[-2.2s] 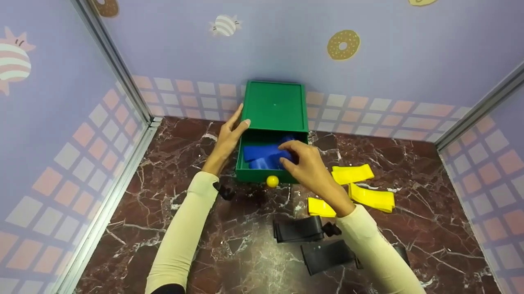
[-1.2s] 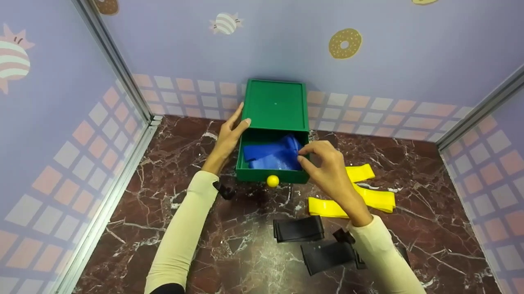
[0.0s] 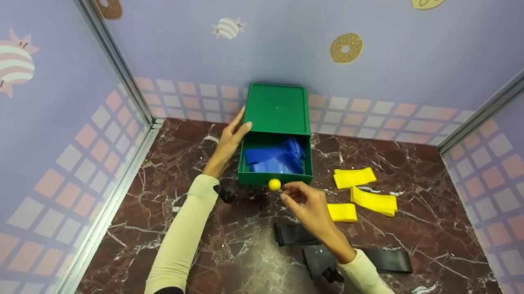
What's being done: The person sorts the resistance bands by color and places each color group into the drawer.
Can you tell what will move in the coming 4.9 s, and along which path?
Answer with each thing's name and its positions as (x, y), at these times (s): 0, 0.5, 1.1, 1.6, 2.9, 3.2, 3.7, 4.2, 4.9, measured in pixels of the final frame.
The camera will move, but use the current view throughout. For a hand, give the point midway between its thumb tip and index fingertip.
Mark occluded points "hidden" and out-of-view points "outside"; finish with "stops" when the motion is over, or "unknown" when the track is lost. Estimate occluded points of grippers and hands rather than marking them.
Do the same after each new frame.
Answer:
green drawer with yellow knob: (274, 165) (274, 165) (274, 162) (275, 154) (276, 141) stops
right hand: (279, 189) (270, 185) (268, 181) (271, 170) (271, 147) (270, 145) (275, 154) (270, 158) (269, 162)

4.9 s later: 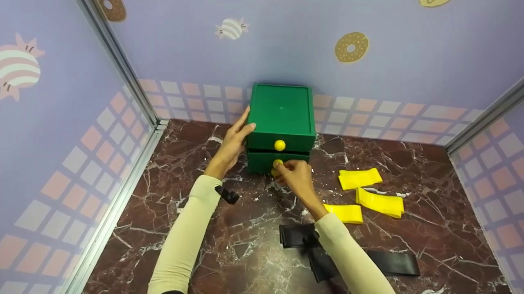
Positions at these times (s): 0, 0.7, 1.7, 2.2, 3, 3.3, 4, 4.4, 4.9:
green drawer with yellow knob: (278, 160) (279, 170) (277, 178) stops
black resistance band: (300, 235) (300, 235) (300, 235) (300, 235) (300, 235) (307, 235) (304, 236) (305, 235) (329, 210)
right hand: (273, 163) (274, 185) (271, 199) (292, 209) (326, 222) (321, 225) (317, 226) (317, 222) (337, 203)

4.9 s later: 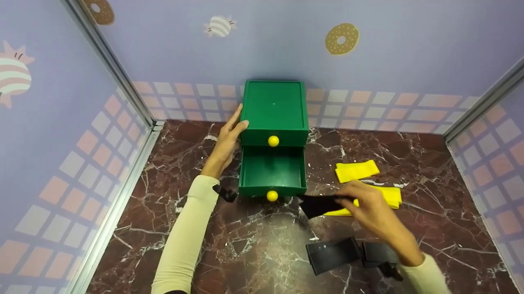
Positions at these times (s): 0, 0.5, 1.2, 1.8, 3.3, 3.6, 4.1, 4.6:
black resistance band: (321, 204) (312, 183) (268, 178) (271, 159) (276, 161) stops
right hand: (332, 196) (331, 167) (278, 161) (281, 150) (330, 169) (338, 182) (338, 204) (337, 220)

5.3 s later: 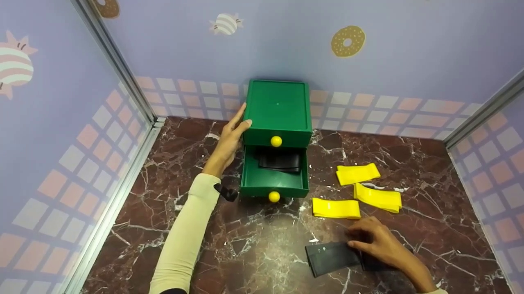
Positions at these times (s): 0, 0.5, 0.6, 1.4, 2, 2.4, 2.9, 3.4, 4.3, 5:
black resistance band: (332, 257) (332, 257) (332, 257) (333, 240) (341, 219) (342, 199) (338, 177) (330, 163) (287, 165) (266, 170)
right hand: (344, 233) (342, 239) (342, 239) (348, 226) (352, 206) (354, 188) (348, 165) (337, 150) (288, 150) (267, 156)

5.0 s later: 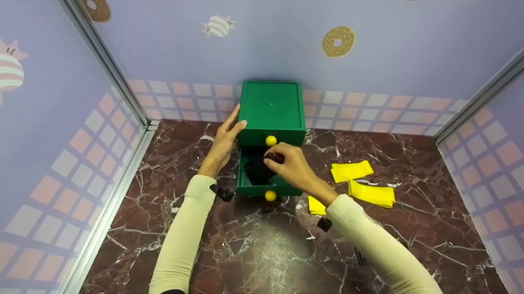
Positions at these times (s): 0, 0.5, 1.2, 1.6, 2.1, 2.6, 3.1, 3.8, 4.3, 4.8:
black resistance band: (262, 169) (267, 170) (271, 168) stops
black resistance band: (363, 256) (363, 256) (363, 256) (363, 256) (363, 256) (363, 256) (363, 256) (363, 256) (363, 256) (386, 241)
right hand: (262, 155) (278, 153) (285, 155) (294, 155) (323, 161) (352, 172) (370, 188) (387, 212) (394, 227) (399, 244)

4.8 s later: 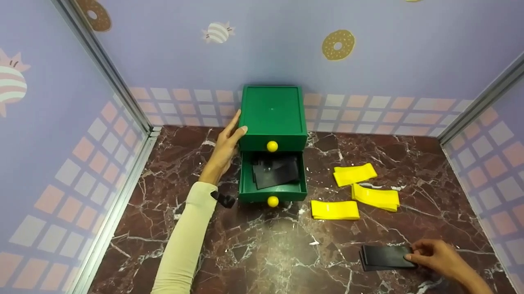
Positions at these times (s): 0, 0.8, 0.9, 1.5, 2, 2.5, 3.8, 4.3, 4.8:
black resistance band: (388, 257) (384, 245) (386, 241) (378, 224) (357, 202) (348, 195) (313, 183) (292, 184) (272, 182)
right hand: (405, 248) (390, 215) (391, 212) (382, 193) (368, 178) (360, 171) (328, 160) (305, 163) (282, 162)

